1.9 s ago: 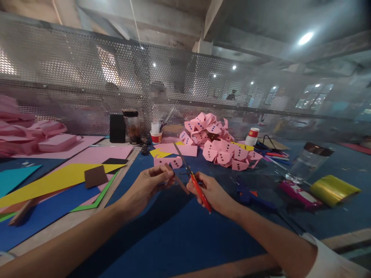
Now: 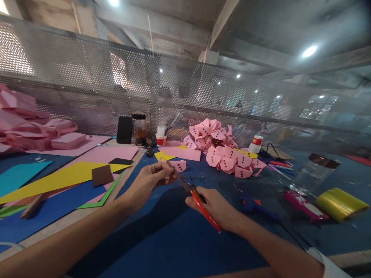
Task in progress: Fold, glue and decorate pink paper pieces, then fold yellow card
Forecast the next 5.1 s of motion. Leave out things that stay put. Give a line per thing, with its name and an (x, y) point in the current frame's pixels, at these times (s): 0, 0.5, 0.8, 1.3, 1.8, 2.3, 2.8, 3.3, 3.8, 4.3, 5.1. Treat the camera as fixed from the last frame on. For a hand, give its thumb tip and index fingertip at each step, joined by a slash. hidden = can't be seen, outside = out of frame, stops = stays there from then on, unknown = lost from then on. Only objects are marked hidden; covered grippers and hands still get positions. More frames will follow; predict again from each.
red and yellow scissors: (193, 192) (193, 192) (193, 192) (193, 193) (192, 192) (192, 193) (193, 193) (194, 184) (198, 178) (195, 181) (193, 192)
narrow brown paper strip: (179, 176) (178, 176) (179, 176) (178, 176) (178, 175) (178, 175) (177, 175) (177, 175) (180, 177) (177, 175) (172, 171)
right hand: (185, 200)/(198, 206) (185, 201)/(198, 207) (185, 201)/(198, 208) (185, 201)/(200, 208) (186, 200)/(199, 207) (185, 201)/(200, 208) (186, 201)/(200, 208) (188, 194)/(198, 202) (191, 191)/(196, 194) (190, 191)/(197, 196) (185, 205)/(198, 207)

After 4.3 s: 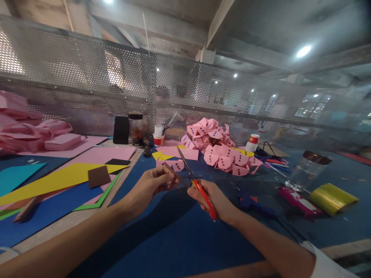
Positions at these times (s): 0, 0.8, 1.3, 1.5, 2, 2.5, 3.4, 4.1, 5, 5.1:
red and yellow scissors: (192, 180) (191, 191) (190, 192) (190, 192) (190, 192) (190, 192) (190, 190) (209, 173) (205, 173) (205, 174)
narrow brown paper strip: (175, 175) (170, 170) (169, 171) (169, 171) (170, 171) (170, 171) (169, 170) (174, 177) (180, 186) (180, 187)
left hand: (176, 175)/(174, 179) (171, 172)/(170, 178) (171, 174)/(168, 179) (171, 174)/(168, 178) (171, 174)/(168, 179) (172, 174)/(168, 179) (172, 171)/(168, 177) (174, 173)/(172, 179) (181, 183)/(178, 187) (181, 183)/(177, 187)
right hand: (188, 190)/(195, 195) (183, 204)/(197, 205) (183, 201)/(197, 205) (183, 201)/(197, 205) (183, 202)/(198, 206) (183, 202)/(198, 206) (183, 201)/(197, 205) (208, 183)/(216, 178) (218, 178)/(210, 171) (216, 181)/(209, 173)

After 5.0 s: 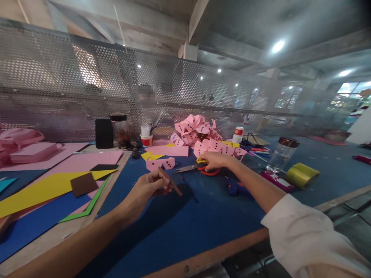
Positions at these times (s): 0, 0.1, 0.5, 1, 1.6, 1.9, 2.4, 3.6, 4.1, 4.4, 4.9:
red and yellow scissors: (196, 168) (196, 168) (195, 171) (195, 171) (195, 171) (196, 171) (196, 169) (186, 175) (183, 181) stops
narrow brown paper strip: (171, 181) (171, 182) (171, 182) (174, 184) (177, 181) (171, 177) (161, 170) (155, 165) (156, 167) stops
left hand: (172, 179)/(169, 183) (172, 179)/(169, 183) (171, 179)/(169, 183) (168, 174)/(166, 168) (173, 183)/(171, 189) (172, 179)/(169, 180) (168, 176)/(165, 178) (155, 171)/(154, 172) (155, 169)/(157, 168) (156, 170)/(159, 168) (157, 172)/(160, 169)
right hand: (208, 170)/(200, 165) (207, 173)/(200, 167) (191, 172)/(191, 171) (185, 183)/(185, 185) (204, 162)/(202, 163) (208, 173)/(203, 169) (209, 171)/(205, 163) (180, 189)/(192, 187) (178, 192)/(191, 193) (177, 193)/(190, 193) (180, 193)/(191, 193)

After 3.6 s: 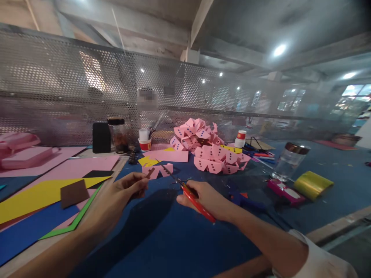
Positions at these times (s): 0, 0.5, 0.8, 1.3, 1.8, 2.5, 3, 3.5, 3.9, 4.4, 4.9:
red and yellow scissors: (183, 186) (180, 192) (179, 195) (179, 194) (178, 195) (178, 196) stops
right hand: (176, 202)/(190, 199) (174, 206)/(188, 206) stops

